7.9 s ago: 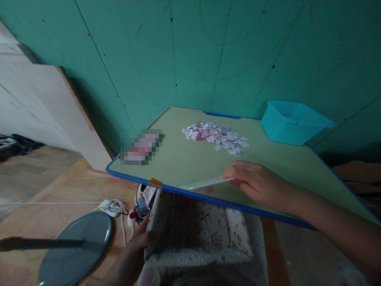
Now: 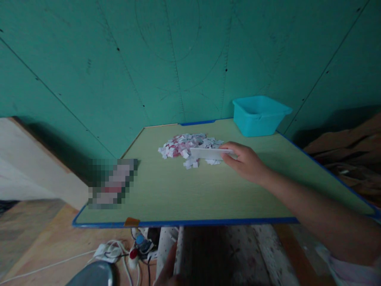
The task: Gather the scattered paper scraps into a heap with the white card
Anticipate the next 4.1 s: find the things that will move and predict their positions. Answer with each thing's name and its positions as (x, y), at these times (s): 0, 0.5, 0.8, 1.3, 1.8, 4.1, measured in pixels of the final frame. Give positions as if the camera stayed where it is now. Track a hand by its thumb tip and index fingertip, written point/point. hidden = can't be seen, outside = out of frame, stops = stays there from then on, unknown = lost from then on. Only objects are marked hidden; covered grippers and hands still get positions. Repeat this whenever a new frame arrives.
white card: (211, 153) (208, 159) (218, 149) (217, 154) (219, 151) (219, 156)
right hand: (224, 154)/(217, 151) (221, 160)/(214, 157) (228, 151)/(223, 148) (229, 153)/(224, 150) (230, 152)/(225, 149) (232, 154)/(227, 152)

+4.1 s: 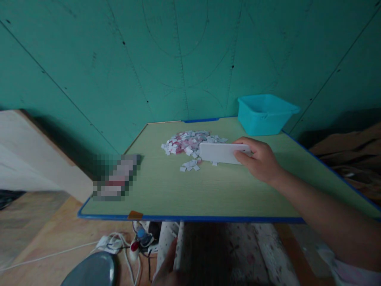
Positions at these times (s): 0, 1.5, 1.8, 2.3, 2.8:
translucent pink scrap: (199, 161) (199, 161) (204, 169) (204, 169) (202, 165)
left hand: (185, 279)/(184, 240) (179, 274)/(179, 239) (179, 274)/(175, 238) (179, 273)/(177, 238) (180, 273)/(167, 247)

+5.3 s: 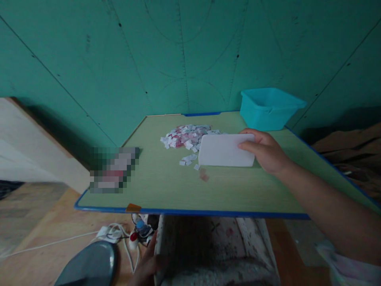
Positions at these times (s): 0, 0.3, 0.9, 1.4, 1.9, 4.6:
white card: (226, 150) (216, 150) (202, 163) (211, 160) (210, 167) (216, 155)
right hand: (237, 145)/(236, 142) (229, 151)/(225, 147) (222, 168)/(212, 167) (227, 163)/(222, 159) (224, 169)/(217, 166) (229, 154)/(227, 151)

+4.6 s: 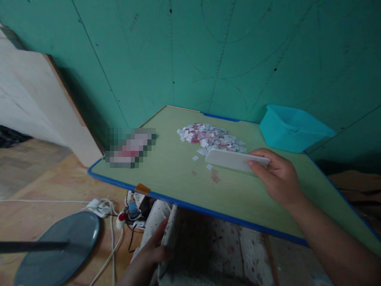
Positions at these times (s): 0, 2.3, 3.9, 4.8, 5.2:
white card: (235, 160) (237, 162) (236, 159) (232, 162) (226, 169)
translucent pink scrap: (215, 176) (215, 176) (215, 176) (215, 176) (210, 191)
left hand: (170, 254)/(174, 216) (171, 253)/(175, 217) (169, 257)/(174, 216) (167, 260)/(174, 218) (161, 256)/(163, 218)
right hand: (250, 162)/(247, 159) (251, 161)/(249, 160) (249, 156)/(248, 152) (245, 158)/(243, 155) (241, 164)/(237, 160)

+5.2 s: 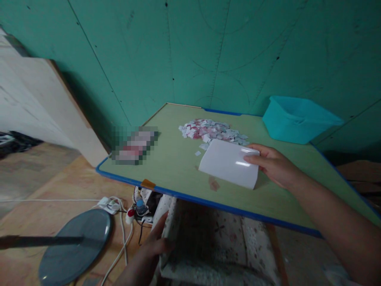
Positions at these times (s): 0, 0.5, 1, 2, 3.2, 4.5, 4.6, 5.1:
white card: (229, 163) (226, 156) (214, 155) (233, 162) (224, 176) stops
floral patterned bin: (206, 241) (188, 235) hidden hidden (219, 250) stops
translucent pink scrap: (214, 184) (222, 193) stops
left hand: (169, 247)/(169, 213) (145, 247)/(150, 213) unknown
right hand: (243, 156)/(240, 154) (238, 151)/(235, 147) (226, 149)/(222, 145) (245, 157)/(237, 150) (238, 171)/(234, 170) (238, 166)/(234, 164) (237, 167)/(233, 165) (236, 169)/(232, 167)

